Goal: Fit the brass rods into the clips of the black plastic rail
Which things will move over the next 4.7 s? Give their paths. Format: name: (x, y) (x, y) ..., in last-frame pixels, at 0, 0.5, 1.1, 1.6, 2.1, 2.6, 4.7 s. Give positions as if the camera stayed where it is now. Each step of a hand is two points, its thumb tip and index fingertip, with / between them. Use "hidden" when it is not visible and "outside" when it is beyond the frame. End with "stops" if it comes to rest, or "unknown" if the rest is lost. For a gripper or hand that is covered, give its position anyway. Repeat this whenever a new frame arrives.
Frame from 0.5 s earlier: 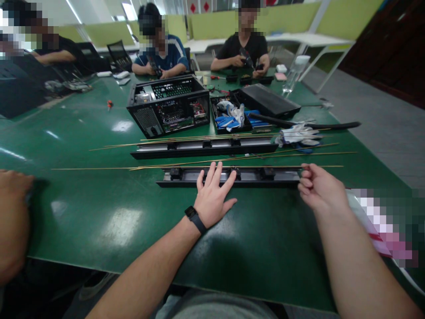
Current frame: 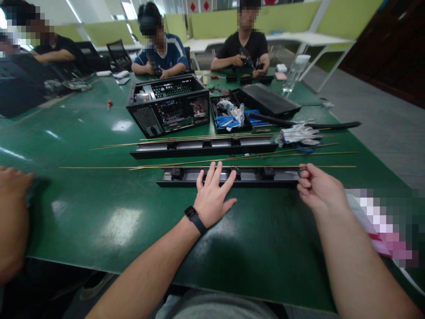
long thin brass rod: (208, 167) (219, 167) (228, 167) (238, 167) (249, 166) (259, 166) (290, 166)

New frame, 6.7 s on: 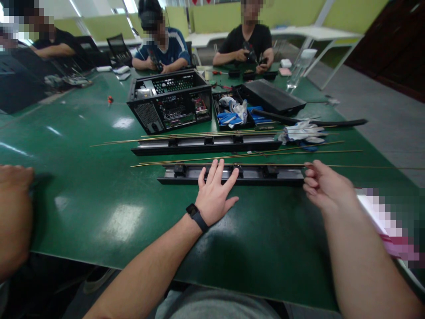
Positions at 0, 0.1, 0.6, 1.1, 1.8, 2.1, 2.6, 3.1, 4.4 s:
long thin brass rod: (322, 166) (323, 166) (328, 166) (332, 166) (337, 166) (338, 166) (339, 166) (339, 167) (332, 167)

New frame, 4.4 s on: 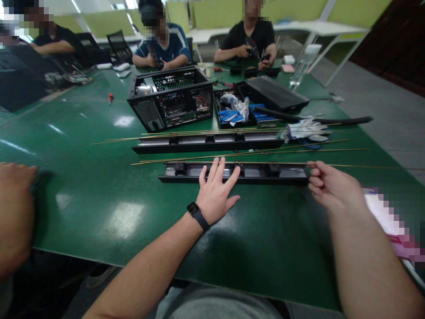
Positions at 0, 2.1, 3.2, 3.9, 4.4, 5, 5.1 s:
long thin brass rod: (335, 166) (291, 163) hidden (247, 163) (234, 163) (224, 163) (222, 163)
right hand: (313, 164)/(311, 164) (291, 159)/(292, 163) unknown

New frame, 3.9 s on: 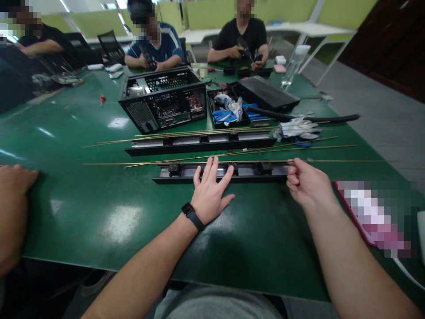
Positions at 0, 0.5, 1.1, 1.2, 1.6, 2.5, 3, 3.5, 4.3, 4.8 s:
long thin brass rod: (240, 162) (228, 162) (218, 163) (216, 163) (211, 163) (196, 163) (187, 163) (177, 164) (169, 163) (168, 164)

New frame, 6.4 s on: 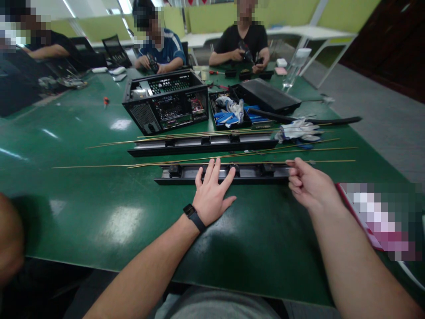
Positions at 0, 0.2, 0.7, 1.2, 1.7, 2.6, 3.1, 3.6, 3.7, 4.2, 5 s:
long thin brass rod: (204, 164) (207, 163) (215, 163) (226, 164) (236, 164) (253, 163) (260, 163) (270, 163) (272, 163) (280, 162) (291, 163)

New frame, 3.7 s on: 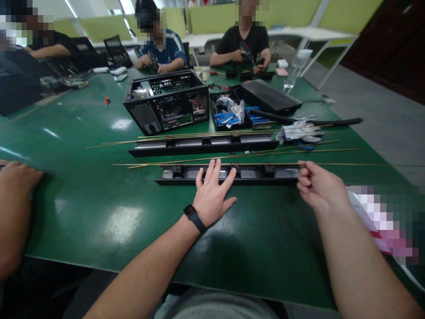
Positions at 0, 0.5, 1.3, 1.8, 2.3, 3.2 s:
long thin brass rod: (273, 164) (280, 164) (292, 164) (298, 164) (300, 164) (285, 164)
right hand: (299, 160)/(299, 162) (302, 161)/(300, 162) (305, 163)/(303, 162) (301, 163)/(300, 163) (302, 163)/(299, 163) (289, 161)/(294, 163)

